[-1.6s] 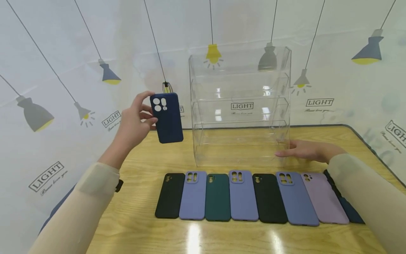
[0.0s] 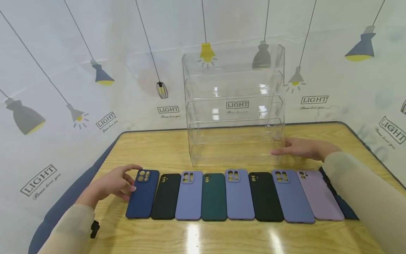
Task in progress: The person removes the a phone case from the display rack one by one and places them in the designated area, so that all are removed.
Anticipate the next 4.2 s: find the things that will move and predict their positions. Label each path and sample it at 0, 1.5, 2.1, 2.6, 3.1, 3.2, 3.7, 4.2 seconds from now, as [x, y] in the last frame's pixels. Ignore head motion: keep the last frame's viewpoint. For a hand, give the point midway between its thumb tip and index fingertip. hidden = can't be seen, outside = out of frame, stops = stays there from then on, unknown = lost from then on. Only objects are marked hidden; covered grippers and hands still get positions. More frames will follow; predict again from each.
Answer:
left hand: [142, 175] [148, 157] [172, 118] [176, 111] unknown
right hand: [271, 143] [275, 141] [283, 111] [289, 105] [287, 105] stops

